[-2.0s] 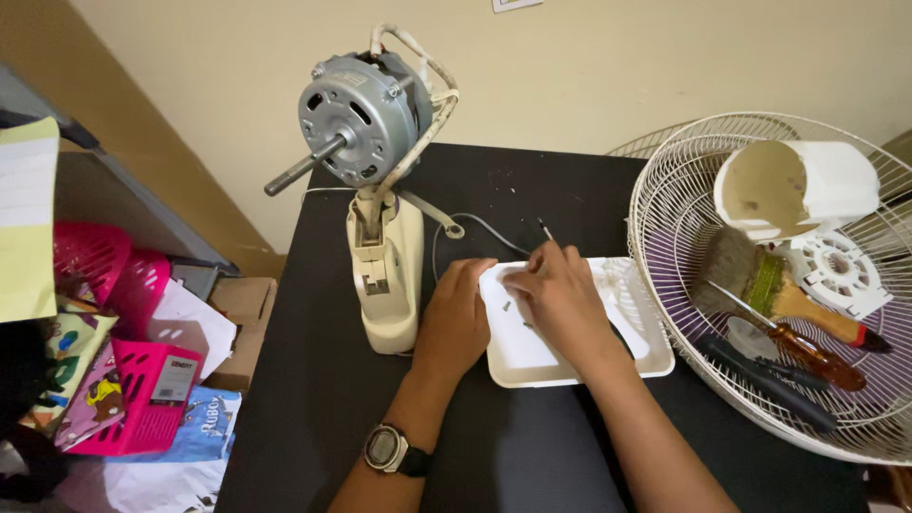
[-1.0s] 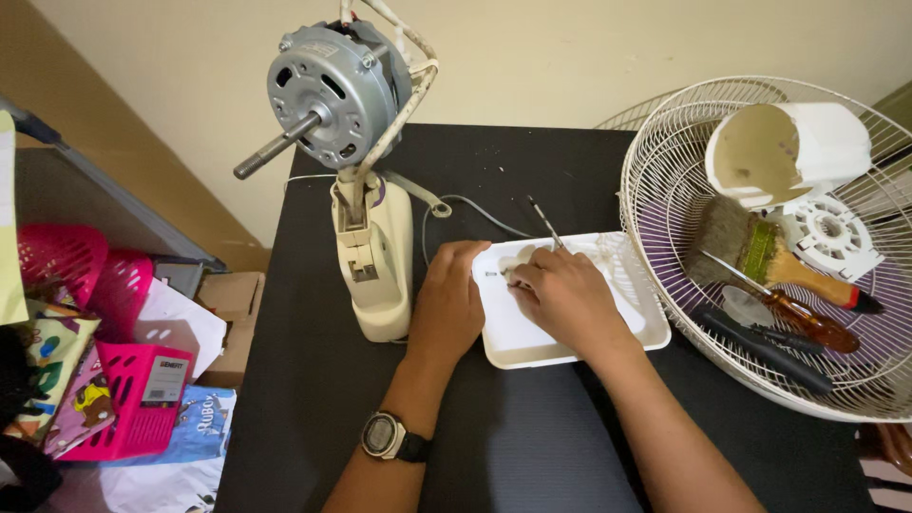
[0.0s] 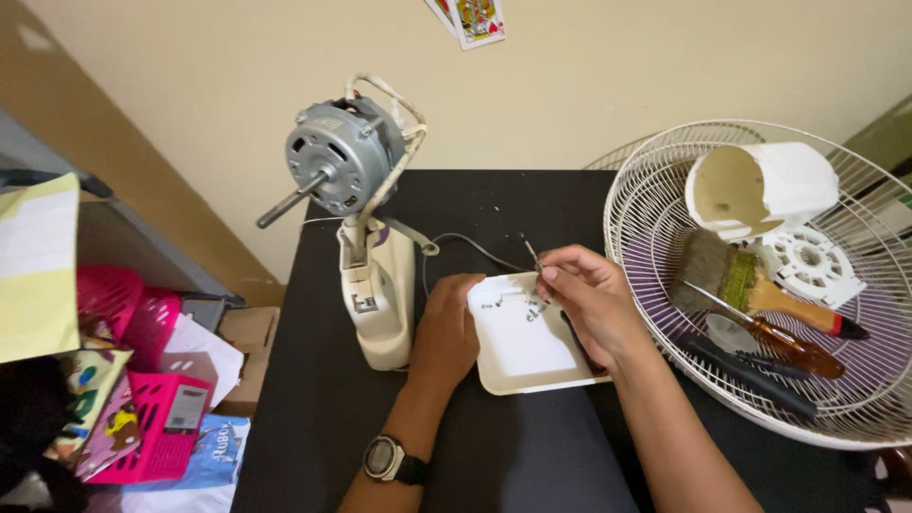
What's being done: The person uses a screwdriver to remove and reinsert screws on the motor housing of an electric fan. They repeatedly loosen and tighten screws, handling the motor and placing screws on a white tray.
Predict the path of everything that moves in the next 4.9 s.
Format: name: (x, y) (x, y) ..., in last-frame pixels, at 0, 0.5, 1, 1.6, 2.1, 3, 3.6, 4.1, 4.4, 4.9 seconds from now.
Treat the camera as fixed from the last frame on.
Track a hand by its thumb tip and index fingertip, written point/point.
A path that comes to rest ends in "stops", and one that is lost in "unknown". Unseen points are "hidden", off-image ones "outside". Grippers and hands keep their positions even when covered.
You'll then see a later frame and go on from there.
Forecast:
silver fan motor with cream cable: (343, 154) (343, 154) (344, 165) (373, 168) (357, 180) (337, 187) (343, 186) (351, 184) (355, 177) (349, 187)
small metal screw: (540, 266) (553, 262) (504, 241) (478, 172) hidden hidden hidden hidden hidden hidden
left hand: (466, 305)/(479, 277) (495, 316)/(499, 297) (306, 221)/(310, 173) (281, 186)/(293, 166) (271, 170)/(269, 134) (261, 197)/(278, 184) (261, 180)/(287, 165) (306, 148)/(312, 133) (306, 98)/(307, 69) (291, 137)/(310, 127)
right hand: (546, 272)/(544, 266) (557, 273)/(559, 263) (508, 253)/(518, 241) (494, 183)/(488, 168) (438, 222)/(441, 190) (398, 243)/(399, 211) (392, 245)/(394, 214) (387, 251)/(388, 217) (392, 252)/(393, 219) (383, 255)/(387, 220)

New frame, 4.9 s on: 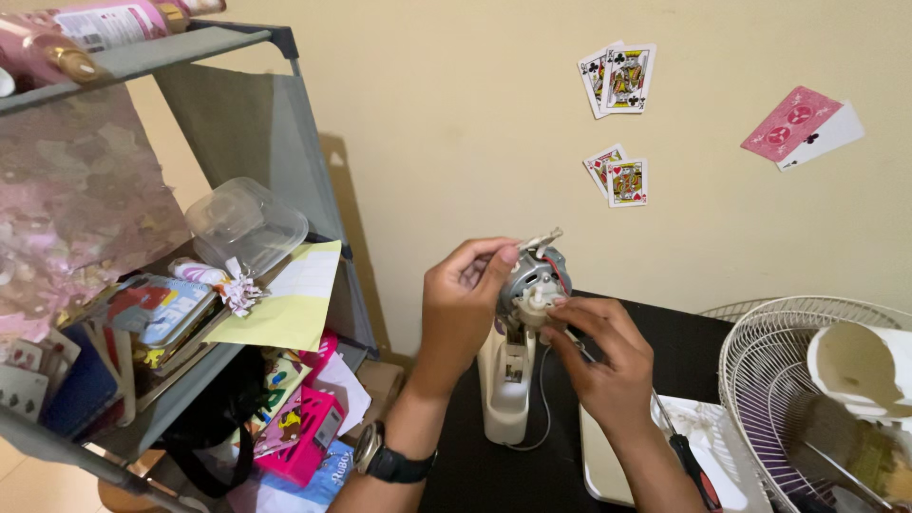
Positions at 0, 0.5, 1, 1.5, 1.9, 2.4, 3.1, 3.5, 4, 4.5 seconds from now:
silver fan motor with cream cable: (533, 284) (520, 276) (514, 277) (519, 276) (513, 273) (513, 275) (519, 273) (517, 271) (517, 269) (525, 272)
left hand: (512, 249)/(519, 243) (507, 276)/(514, 268) (502, 290)/(503, 282) (488, 310)/(487, 306) (492, 311)/(489, 309) (505, 312)/(497, 309) (503, 314)/(497, 307) (502, 313)/(497, 306) (508, 307)/(499, 304) (531, 311)/(516, 311)
right hand: (545, 334)/(556, 311) (540, 266)/(539, 249) (543, 272)/(535, 261) (555, 261)/(555, 250) (544, 254)/(542, 242) (543, 261)/(540, 247) (554, 316)/(548, 304) (550, 316)/(555, 310) (544, 332)/(552, 326) (564, 329)/(569, 321)

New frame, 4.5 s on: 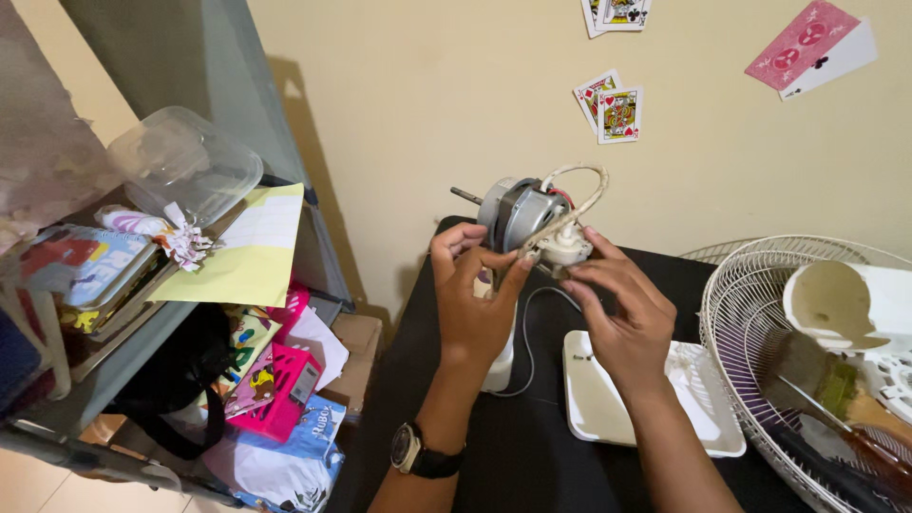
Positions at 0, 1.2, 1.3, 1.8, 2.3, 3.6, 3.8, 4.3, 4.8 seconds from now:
left hand: (529, 263)/(512, 263) (523, 271)/(515, 277) (522, 270)/(515, 276) (526, 272)/(520, 266) (522, 276)/(511, 262) (501, 259)/(488, 250) (504, 260)/(491, 253) (510, 260)/(501, 256) (513, 266)/(506, 262)
right hand: (568, 281)/(574, 273) (558, 280)/(544, 275) (557, 282)/(544, 273) (545, 277)/(546, 269) (534, 272)/(564, 250) (544, 284)/(547, 263) (551, 292)/(536, 272) (544, 289)/(521, 265) (541, 285)/(525, 263)

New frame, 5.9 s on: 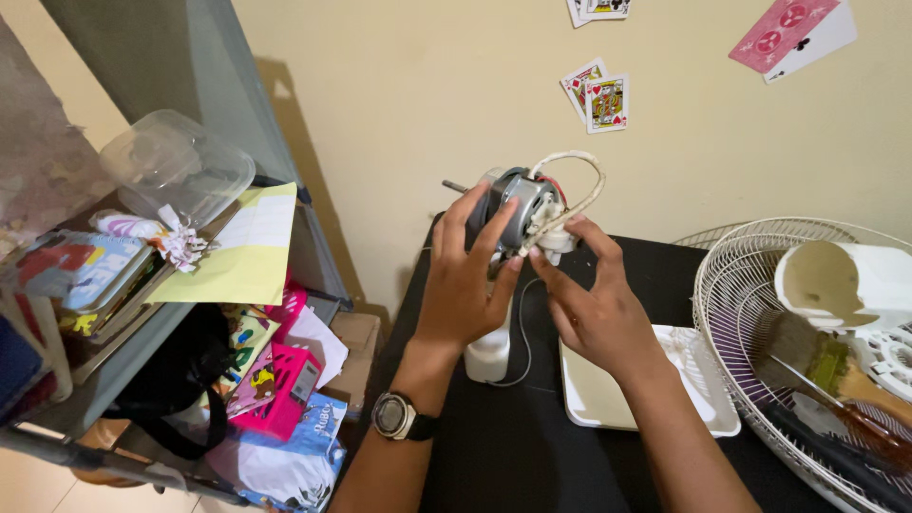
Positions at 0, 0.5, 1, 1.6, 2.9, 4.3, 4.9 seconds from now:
screwdriver with black and red handle: (663, 371) (663, 371) (663, 371) (663, 371) (658, 343) (628, 275) (631, 276)
left hand: (519, 255)/(512, 199) (524, 254)/(523, 201) (523, 248)/(532, 208) (513, 248)/(525, 205) (616, 341)/(626, 316) (570, 238)/(574, 185) (572, 236)/(546, 171)
right hand: (555, 292)/(531, 256) (565, 284)/(550, 259) (561, 283)/(553, 257) (567, 285)/(574, 239) (646, 354)/(643, 322) (622, 281)/(611, 252) (622, 282)/(609, 255)

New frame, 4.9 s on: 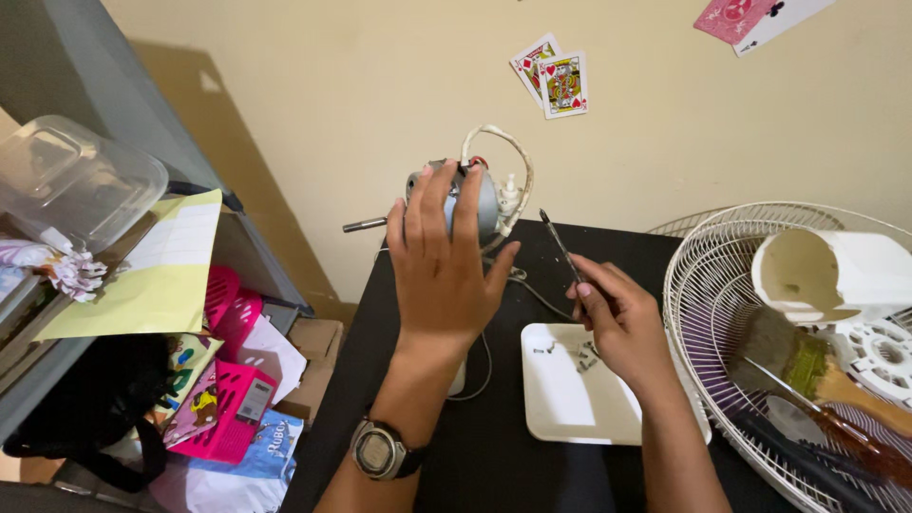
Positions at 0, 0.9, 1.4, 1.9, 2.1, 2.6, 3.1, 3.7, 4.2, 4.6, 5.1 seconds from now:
screwdriver with black and red handle: (581, 282) (585, 299) (591, 291) (587, 284) (586, 284) (584, 278) (587, 279) (593, 267) (612, 247) (606, 245) (603, 238)
left hand: (516, 241)/(473, 173) (490, 246)/(452, 180) (491, 249)/(454, 181) (490, 251)/(465, 177) (488, 254)/(463, 176) (487, 251)/(463, 174) (481, 248)/(458, 168) (477, 226)/(461, 171) (474, 229)/(455, 165) (475, 235)/(452, 167) (476, 237)/(453, 169)
right hand: (579, 285)/(565, 256) (595, 323)/(571, 280) (608, 309)/(574, 263) (607, 311)/(563, 266) (606, 304)/(561, 264) (609, 306)/(562, 262) (611, 303)/(559, 260) (598, 287)/(569, 253) (619, 271)/(574, 234) (622, 271)/(569, 232) (610, 260)/(578, 236)

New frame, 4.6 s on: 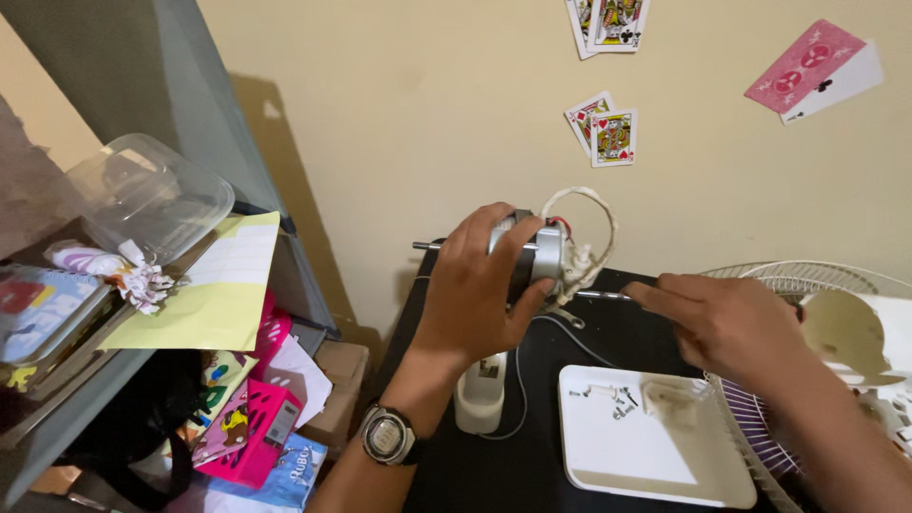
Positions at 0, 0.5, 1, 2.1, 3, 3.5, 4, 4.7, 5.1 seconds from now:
screwdriver with black and red handle: (677, 302) (676, 295) (687, 307) (688, 312) (695, 300) (695, 304) (694, 313) stops
right hand: (680, 325)/(629, 283) (670, 313)/(639, 288) (650, 319)/(640, 297) (619, 313)/(615, 295) (603, 307)/(611, 291) (613, 302)/(610, 292) (620, 310)/(605, 298) (609, 297)/(618, 304) (611, 301)/(610, 301)

